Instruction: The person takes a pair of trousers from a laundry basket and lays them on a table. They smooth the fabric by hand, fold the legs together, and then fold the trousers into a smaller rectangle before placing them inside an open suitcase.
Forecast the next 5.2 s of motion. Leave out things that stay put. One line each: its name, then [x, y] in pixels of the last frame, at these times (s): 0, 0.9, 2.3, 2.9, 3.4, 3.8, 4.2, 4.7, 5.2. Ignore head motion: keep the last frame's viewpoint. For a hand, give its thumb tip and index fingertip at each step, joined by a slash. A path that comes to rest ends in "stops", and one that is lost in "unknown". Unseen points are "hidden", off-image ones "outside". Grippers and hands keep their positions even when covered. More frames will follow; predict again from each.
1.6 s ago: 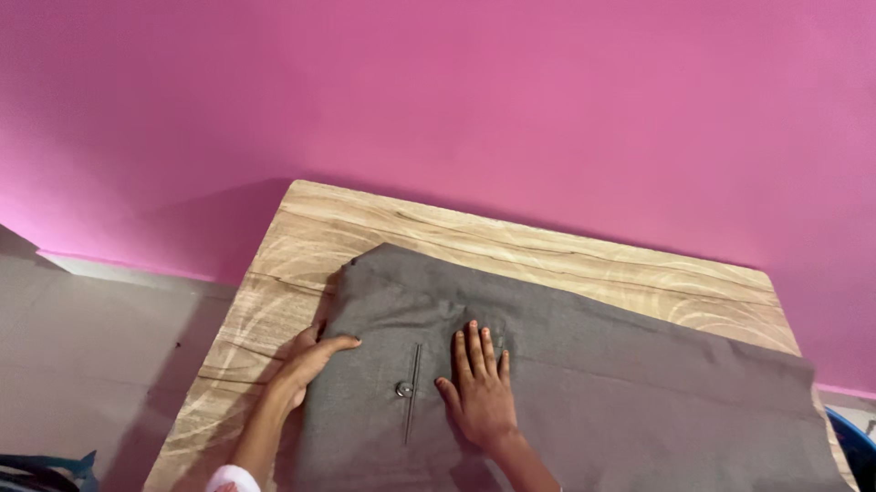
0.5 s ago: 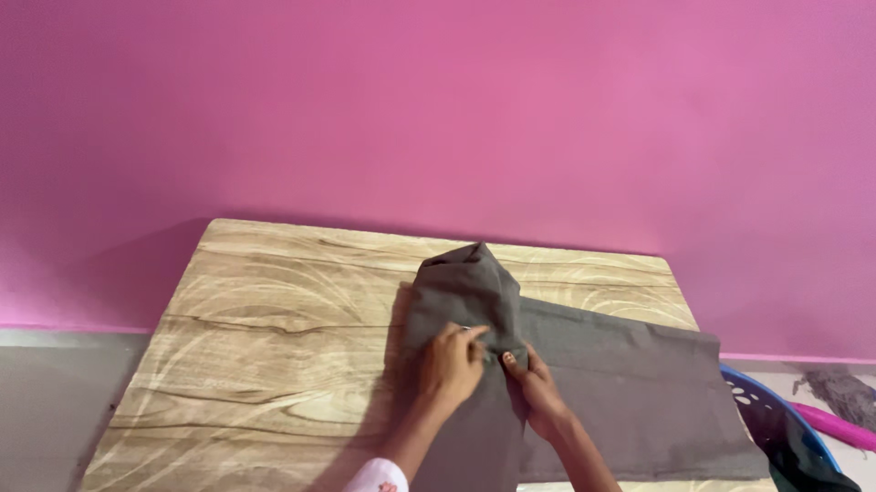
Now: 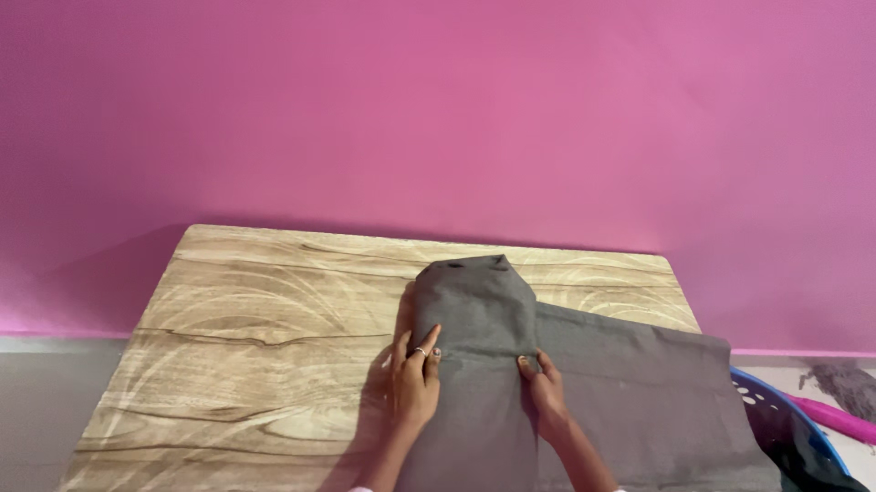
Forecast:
grey trousers: [554, 390] [573, 376] [510, 409] [516, 428] [507, 410] [504, 400] [510, 398] [505, 393] [506, 391]
left hand: [437, 350]/[437, 324] [541, 386]/[513, 338] outside/[395, 433] outside/[416, 461] outside/[407, 470] [435, 420]/[421, 374] [434, 398]/[422, 375] [444, 406]/[424, 348] [442, 417]/[422, 351]
right hand: [522, 360]/[525, 347] [581, 370]/[598, 361] [470, 488]/[443, 448] outside/[437, 475] outside/[437, 464] outside/[388, 435] [397, 486]/[398, 440] [465, 395]/[481, 354] [514, 384]/[539, 352]

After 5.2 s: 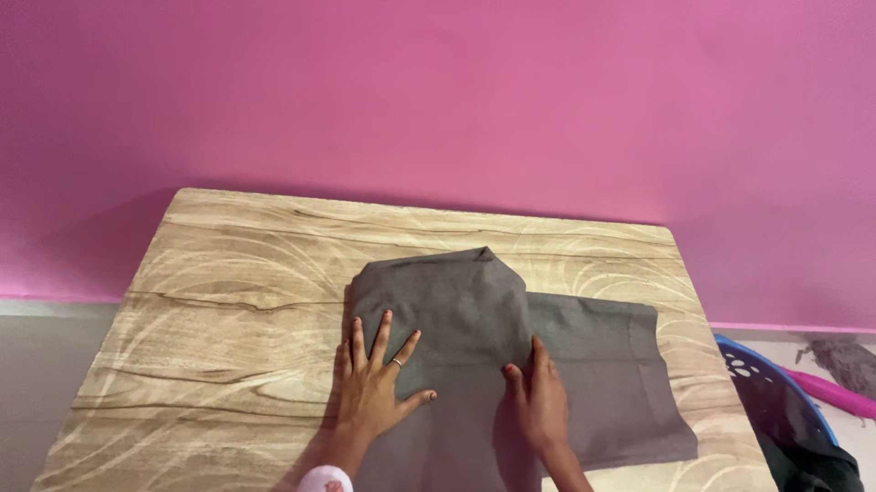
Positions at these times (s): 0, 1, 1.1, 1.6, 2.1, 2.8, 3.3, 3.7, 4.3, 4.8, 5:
grey trousers: [500, 372] [509, 382] [512, 376] [594, 381] [578, 375] [569, 403] [566, 383] [509, 378] [507, 390] [501, 393] [498, 390]
left hand: [434, 396]/[415, 329] [405, 336]/[384, 328] [420, 318]/[417, 309] [603, 380]/[582, 329] [597, 417]/[558, 356] [519, 393]/[496, 354] [480, 366]/[462, 362] [421, 372]/[404, 373] [421, 364]/[396, 341] [428, 295]/[420, 306] [421, 291]/[416, 297]
right hand: [509, 365]/[536, 334] [483, 393]/[494, 350] [491, 387]/[499, 350] [644, 353]/[626, 345] [630, 374]/[636, 350] [591, 343]/[585, 308] [644, 410]/[656, 400] [602, 391]/[603, 374] [600, 374]/[595, 372] [592, 337]/[578, 346] [589, 334]/[579, 340]

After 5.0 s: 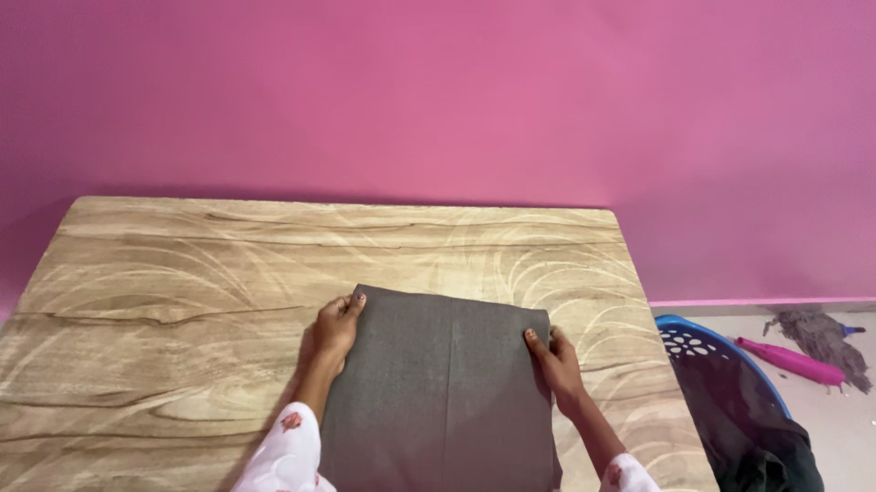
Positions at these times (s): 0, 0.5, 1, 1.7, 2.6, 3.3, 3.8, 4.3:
grey trousers: [443, 394] [444, 392] [445, 381] [442, 382] [436, 403] [430, 394] [422, 394] [415, 397]
left hand: [361, 295]/[359, 301] [361, 332]/[338, 335] [352, 381]/[351, 405] [341, 438]/[330, 438] [346, 365]/[322, 356] [346, 315]/[342, 321] [429, 370]/[419, 328] [417, 379]/[384, 313]
right hand: [533, 329]/[526, 335] [540, 361]/[539, 345] [550, 405]/[536, 408] [549, 436]/[544, 439] [539, 367]/[536, 357] [522, 332]/[512, 336] [441, 376]/[442, 333] [445, 383]/[478, 326]

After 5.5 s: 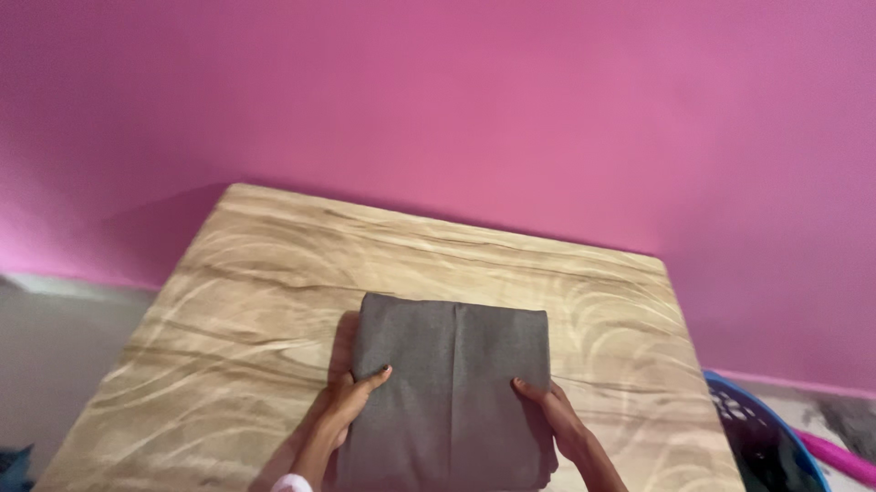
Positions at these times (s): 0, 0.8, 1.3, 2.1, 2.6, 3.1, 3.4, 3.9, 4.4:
grey trousers: [449, 394] [212, 422] outside outside outside outside outside outside outside
left hand: [388, 369]/[373, 373] [106, 457]/[117, 455] outside outside outside outside outside outside outside
right hand: [517, 380]/[519, 382] [259, 357]/[278, 346] [74, 450]/[92, 419] [63, 484]/[53, 458] outside outside outside outside outside

